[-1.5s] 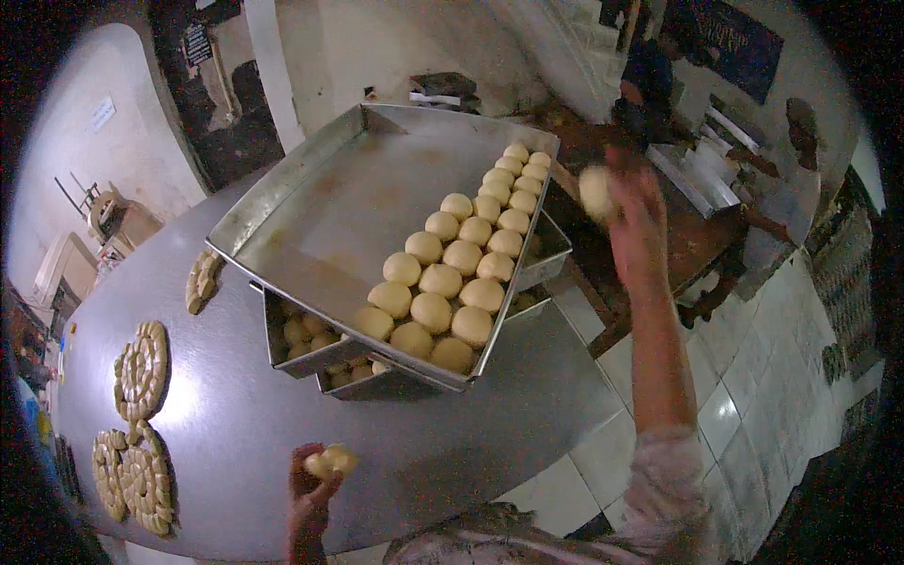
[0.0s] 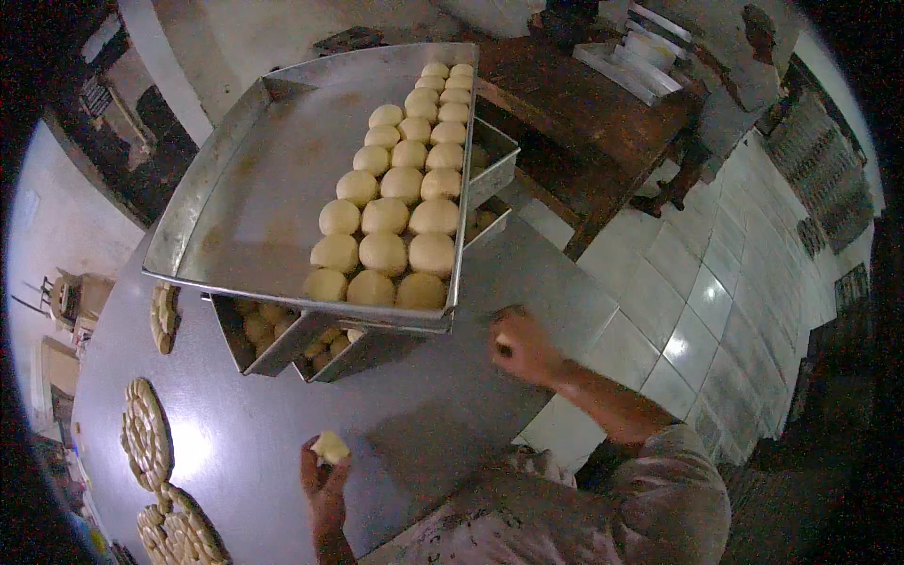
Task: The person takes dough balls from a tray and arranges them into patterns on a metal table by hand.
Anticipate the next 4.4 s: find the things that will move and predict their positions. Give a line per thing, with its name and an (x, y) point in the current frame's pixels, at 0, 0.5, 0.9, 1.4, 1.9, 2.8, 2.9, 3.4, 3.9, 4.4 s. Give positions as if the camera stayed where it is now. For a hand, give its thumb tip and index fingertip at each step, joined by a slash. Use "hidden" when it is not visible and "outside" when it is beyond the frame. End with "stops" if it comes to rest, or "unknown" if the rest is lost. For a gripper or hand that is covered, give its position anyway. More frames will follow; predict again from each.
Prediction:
round dough ball: (504, 343) (550, 234) (411, 50) (441, 69) stops
round dough ball: (329, 448) (317, 466) (325, 466) (488, 393) (535, 283) (492, 13) outside (394, 97) stops
small dough piece: hidden hidden hidden hidden hidden hidden hidden hidden (172, 336) (179, 306)
small dough piece: hidden hidden hidden hidden hidden hidden hidden hidden (166, 326) (169, 300)
left hand: (346, 457)/(327, 439) (333, 450)/(319, 462) (341, 451)/(326, 461) (327, 467)/(360, 451) (315, 442)/(309, 434) (350, 393)/(333, 386) (354, 393)/(336, 383) (293, 386)/(294, 389) (171, 333)/(160, 347) (158, 294)/(162, 281)
right hand: (482, 336)/(489, 321) (548, 220)/(542, 209) (395, 36)/(408, 37) (470, 414)/(460, 391) (518, 303)/(525, 291) outside outside (440, 386)/(421, 349) (438, 434)/(424, 401) (443, 438)/(428, 407)

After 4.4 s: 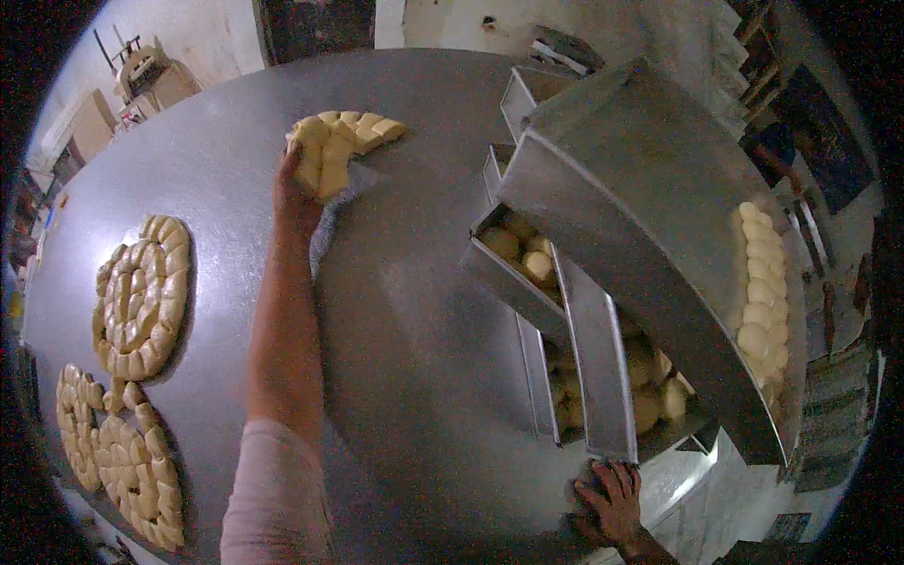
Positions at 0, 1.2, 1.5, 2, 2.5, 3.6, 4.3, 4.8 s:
small dough piece: (314, 181) (220, 517) (498, 552) (601, 453) (614, 471) (792, 171) hidden hidden
small dough piece: (307, 162) (230, 548) outside outside (404, 553) (468, 537) (633, 482) (666, 424)
small dough piece: hidden (413, 520) (413, 520) (413, 520) (413, 520) (413, 520) (413, 520) (302, 506)
left hand: (298, 143)/(309, 130) (235, 547)/(214, 519) outside outside outside/(420, 548) (511, 546)/(489, 520) (430, 555)/(418, 540) (298, 514)/(290, 494)
right hand: (575, 519)/(580, 487) (603, 491)/(601, 476) outside (606, 446)/(626, 432) (630, 476)/(643, 468) (840, 193)/(837, 187) (632, 491)/(636, 474) (647, 426)/(655, 419)

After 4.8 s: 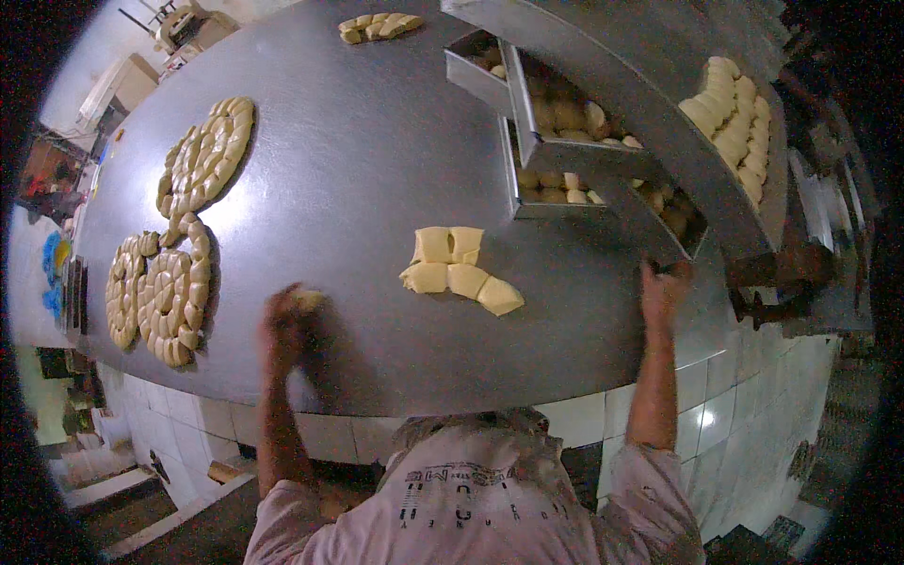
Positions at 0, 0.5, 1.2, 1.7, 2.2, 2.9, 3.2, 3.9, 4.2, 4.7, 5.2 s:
small dough piece: (664, 278) (648, 305) (751, 36) (641, 107) stops
small dough piece: (305, 301) (331, 312) (440, 305) (602, 354) (629, 324) (655, 301) (686, 299) (652, 92) stops
small dough piece: (432, 244) (432, 244) (432, 244) (432, 244) (345, 214) (416, 242) (400, 266) (492, 318) (630, 339) (681, 278) (622, 298)
small dough piece: (427, 277) (427, 277) (427, 277) (427, 277) (427, 277) (427, 277) (427, 277) (427, 277) (424, 276) (282, 295) (410, 284)
left hand: (299, 307)/(297, 290) (360, 300)/(345, 298) (469, 295)/(453, 289) (538, 346)/(541, 323) (337, 208)/(339, 198) (425, 261)/(417, 241) (423, 270)/(413, 257) (501, 344)/(494, 319) (423, 302)/(416, 268) (290, 292)/(288, 290) (427, 299)/(409, 268)
right hand: (641, 270)/(651, 267) (648, 291)/(657, 275) (759, 50)/(747, 34) (614, 346)/(595, 328) (621, 310)/(631, 300) (649, 298)/(657, 284) (680, 300)/(687, 284) (709, 214)/(691, 170) (632, 340)/(633, 318) (662, 275)/(673, 268) (630, 294)/(642, 273)

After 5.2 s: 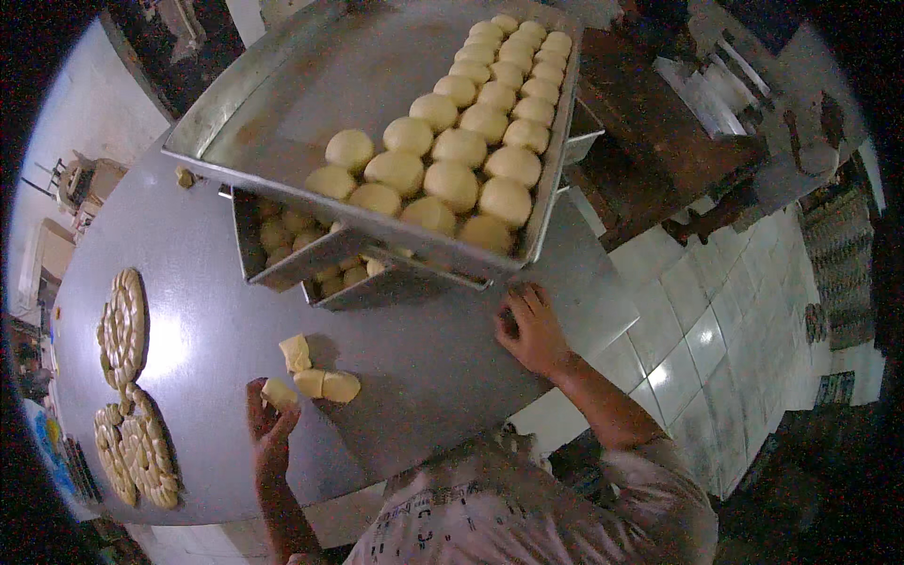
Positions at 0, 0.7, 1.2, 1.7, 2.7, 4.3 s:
small dough piece: (511, 316) outside (371, 115) stops
small dough piece: (278, 394) (306, 400) (400, 416) (516, 350) (583, 295) (398, 92)
small dough piece: (295, 352) (295, 352) (295, 352) (265, 334) (268, 373) (489, 310)
small dough piece: (340, 387) (340, 387) (340, 387) (340, 387) (340, 387) (370, 393)
small dough piece: (311, 383) (311, 383) (311, 383) (311, 383) (311, 383) (345, 396)
left hand: (290, 405)/(272, 382) (327, 380)/(313, 385) (376, 444)/(383, 410) (256, 331)/(260, 325) (285, 369)/(275, 367) (364, 400)/(352, 387)
right hand: (509, 314)/(514, 289) outside (393, 443)/(375, 417) (496, 359)/(504, 345) (578, 302)/(582, 279) (504, 303)/(512, 283)

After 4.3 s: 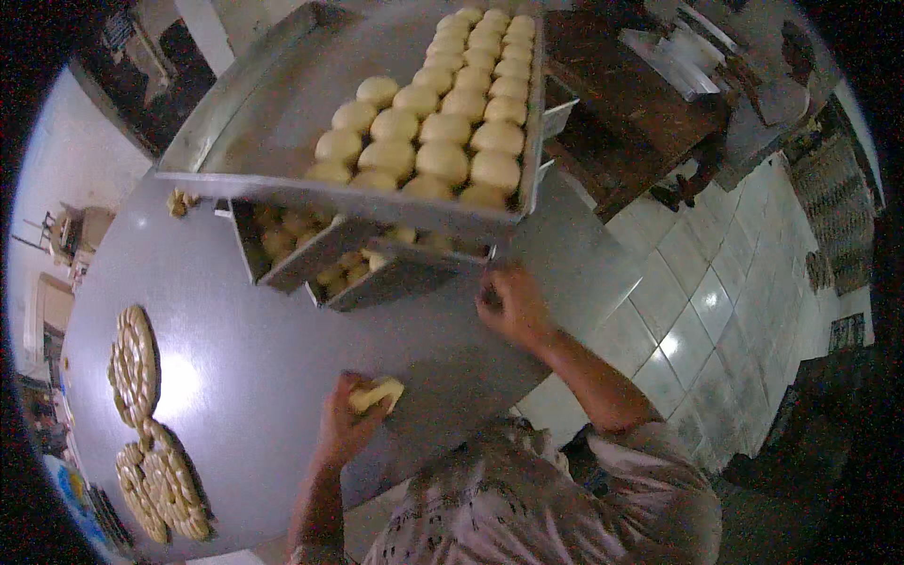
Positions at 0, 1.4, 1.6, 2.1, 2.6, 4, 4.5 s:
small dough piece: (492, 297) (398, 69) stops
small dough piece: (387, 391) (350, 414) (422, 410) (534, 311) (542, 225) (409, 50) (409, 50)
small dough piece: (363, 400) (316, 445) (363, 427) (282, 432) (358, 380) (475, 387) (549, 292)
left hand: (382, 400)/(369, 389) (351, 451)/(325, 431) (362, 438)/(355, 422) (311, 417)/(295, 417) (375, 377)/(358, 375) (329, 442)/(362, 420) (295, 425)/(298, 417)
right hand: (505, 285)/(510, 264) (396, 225)/(375, 187) (436, 421)/(415, 391) (514, 301)/(521, 279) (538, 237)/(546, 225) (461, 393)/(447, 367) (518, 300)/(531, 280)

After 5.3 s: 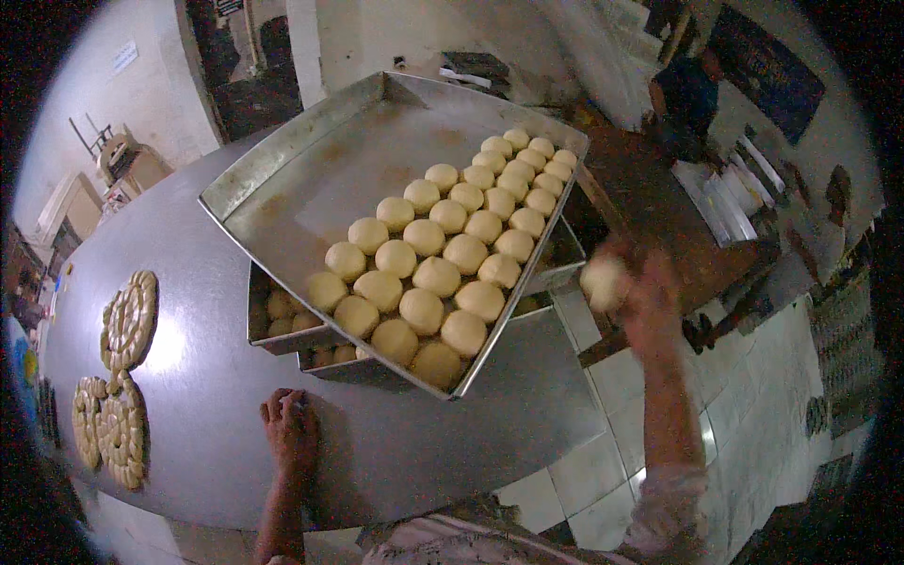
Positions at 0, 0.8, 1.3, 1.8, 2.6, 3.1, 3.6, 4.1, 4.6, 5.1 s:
small dough piece: (605, 282) (515, 150) (523, 146) hidden hidden hidden hidden hidden hidden hidden
cluster of cut dough pieces: (230, 201) (230, 201) (230, 201) (230, 201) (230, 201) (218, 205) (176, 363) (268, 405) stops
torn strip of dough: hidden hidden hidden hidden hidden hidden (183, 374) (252, 416) (227, 449) (255, 471)
small dough piece: hidden hidden hidden hidden hidden hidden (187, 400) (269, 432) (241, 469) (340, 475)
left hand: (307, 409)/(303, 395) (307, 411)/(303, 396) (314, 409)/(307, 391) (199, 439)/(187, 420) (196, 451)/(182, 426) (196, 451)/(183, 426) (187, 435)/(172, 408) (223, 425)/(218, 412) (230, 460)/(222, 436) (241, 470)/(233, 455)
right hand: (626, 280)/(620, 250) (497, 133)/(506, 138) (518, 110)/(525, 106) (210, 436)/(191, 409) (271, 183)/(301, 177) (216, 192)/(231, 183) (170, 334)/(174, 327) (459, 430)/(481, 410) (438, 446)/(445, 425) (336, 480)/(326, 461)

